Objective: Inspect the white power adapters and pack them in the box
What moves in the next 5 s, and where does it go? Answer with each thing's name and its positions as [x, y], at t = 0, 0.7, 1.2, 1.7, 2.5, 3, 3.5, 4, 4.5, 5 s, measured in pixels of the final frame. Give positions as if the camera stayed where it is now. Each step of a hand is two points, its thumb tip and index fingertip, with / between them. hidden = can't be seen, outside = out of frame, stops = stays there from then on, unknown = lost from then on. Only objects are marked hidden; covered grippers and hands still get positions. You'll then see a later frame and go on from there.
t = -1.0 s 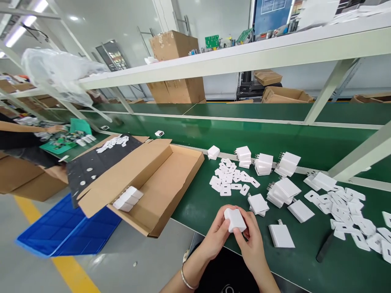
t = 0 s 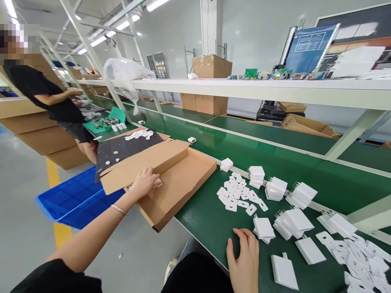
white power adapter: [192, 140] [192, 140] [192, 140] [217, 148] [240, 139] [237, 176] [218, 245] [226, 256] [238, 247] [235, 231]
white slotted cover plate: [231, 208] [230, 209] [230, 219] [231, 224] [234, 223] [234, 223] [240, 225] [229, 235] [231, 237] [230, 234]
left hand: [159, 182]/[158, 179] [157, 178]/[157, 176] [159, 178]/[159, 175] [217, 157]/[216, 154] [236, 144]/[237, 146] [232, 169]/[245, 180] [221, 200]/[230, 210] [225, 217]/[226, 232] [226, 228]/[239, 230] [226, 227]/[237, 229]
right hand: [232, 239]/[233, 232] [227, 221]/[233, 212] [229, 223]/[233, 218] [232, 222]/[234, 227] [234, 226]/[235, 219] [236, 223]/[236, 219] [238, 226]/[238, 217] [229, 233]/[225, 221] [241, 231]/[227, 221] [233, 228]/[227, 224]

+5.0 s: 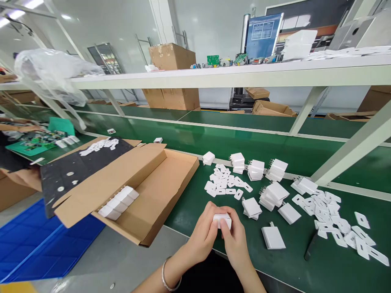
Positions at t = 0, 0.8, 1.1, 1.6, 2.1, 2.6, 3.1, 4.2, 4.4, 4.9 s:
white power adapter: [222, 220] [217, 220] [217, 218] [216, 220] [216, 223] [219, 221] [217, 220] [212, 214] stops
white slotted cover plate: [222, 221] [218, 221] [216, 220] [216, 222] [216, 224] [219, 224] [217, 221] [211, 214] stops
left hand: [217, 217]/[228, 214] [213, 212]/[223, 218] [211, 212]/[221, 217] [210, 214]/[222, 218] [211, 216]/[223, 219] [212, 219]/[225, 215] [213, 219]/[222, 216] [204, 209]/[216, 212] stops
right hand: [224, 215]/[218, 213] [222, 214]/[219, 216] [234, 214]/[218, 217] [217, 219]/[217, 219] [222, 217]/[218, 219] [228, 215]/[219, 217] [231, 215]/[218, 215] [237, 214]/[238, 232] [257, 215]/[244, 237] [228, 215]/[227, 228]

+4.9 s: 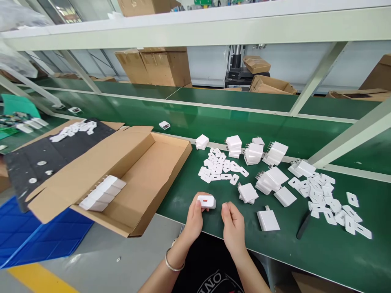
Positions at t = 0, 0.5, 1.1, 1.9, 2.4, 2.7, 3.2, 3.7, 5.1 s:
white power adapter: [206, 201] [207, 201] [208, 202] [208, 209] [200, 201] [204, 205] [221, 220] [221, 225] [222, 221]
white slotted cover plate: [205, 201] [207, 201] [208, 202] [207, 203] [197, 195] [203, 199] [220, 218] [221, 223] [221, 219]
black tweezers: [304, 225] [304, 225] [304, 225] [304, 225] [309, 224] [328, 229] [293, 271] [274, 282] [292, 267]
left hand: [198, 197]/[211, 199] [201, 200]/[212, 200] [202, 199]/[212, 199] [197, 199]/[206, 211] [199, 197]/[205, 199] [205, 200]/[207, 203] [227, 223]/[223, 207] [228, 230]/[227, 215] [227, 226]/[225, 210]
right hand: [224, 202]/[223, 215] [215, 205]/[212, 198] [211, 207]/[214, 196] [252, 218]/[250, 210] [302, 218]/[300, 212] [329, 229]/[335, 225] [274, 253]/[262, 246] [252, 262]/[241, 252] [272, 240]/[263, 232]

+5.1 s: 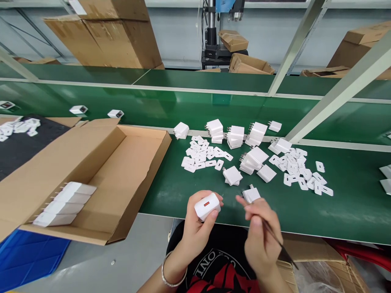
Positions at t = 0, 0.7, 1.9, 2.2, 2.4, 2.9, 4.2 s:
white power adapter: [207, 207] [222, 208] [198, 202] [103, 176] [93, 172] hidden [89, 178]
white slotted cover plate: [206, 204] [221, 207] [200, 213] hidden hidden hidden hidden
black tweezers: [273, 234] [281, 192] stops
white power adapter: [78, 110] [78, 110] [78, 110] [78, 110] [78, 110] [78, 110] [192, 102]
white slotted cover plate: hidden [193, 166] [193, 166] [193, 166] [193, 166] [199, 165] [205, 164]
left hand: [213, 210]/[209, 195] [215, 202]/[224, 204] [188, 207]/[193, 186] [114, 175]/[112, 170] [103, 171]/[100, 170] [111, 155]/[107, 154] [188, 119]/[186, 114]
right hand: [255, 214]/[247, 209] [248, 205]/[244, 211] [211, 206]/[209, 188] [208, 203]/[206, 197] [207, 198]/[205, 191] [199, 176]/[196, 169] [199, 182]/[193, 176]

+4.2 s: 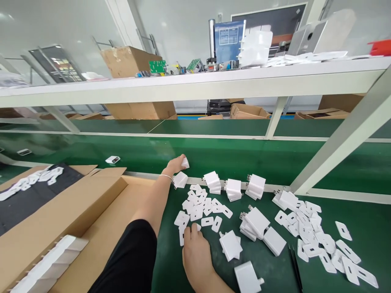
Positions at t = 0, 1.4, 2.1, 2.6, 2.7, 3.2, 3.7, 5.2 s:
white power adapter: [185, 163] hidden outside outside outside outside outside outside
white slotted cover plate: [196, 227] outside outside outside outside outside outside outside
left hand: [187, 166]/[186, 161] outside outside/[195, 273] outside/[210, 277] outside/[209, 281] outside/[198, 284] outside/[206, 277] outside/[175, 280]
right hand: [192, 246]/[186, 236] outside/[198, 280] outside outside/[208, 292] outside outside/[195, 281] [208, 281]/[200, 273] [219, 289]/[218, 275]

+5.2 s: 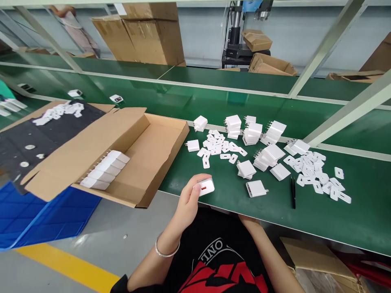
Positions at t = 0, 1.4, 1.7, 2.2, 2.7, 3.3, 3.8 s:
white power adapter: [205, 186] [225, 204] [223, 201] [225, 201] [222, 200] [224, 201] [214, 192]
white slotted cover plate: [205, 189] [225, 207] [224, 204] [225, 204] [222, 203] [224, 205] [215, 201]
left hand: [199, 181]/[210, 178] [218, 205]/[232, 197] [223, 203]/[231, 193] [219, 198]/[232, 194] [217, 196]/[229, 195] [222, 200]/[230, 198] [206, 183]/[214, 177]
right hand: [231, 199]/[231, 193] [230, 200]/[222, 192] [232, 195]/[220, 189] [229, 195]/[222, 190] [228, 196]/[219, 187] [225, 199]/[222, 192] [220, 196]/[214, 177]

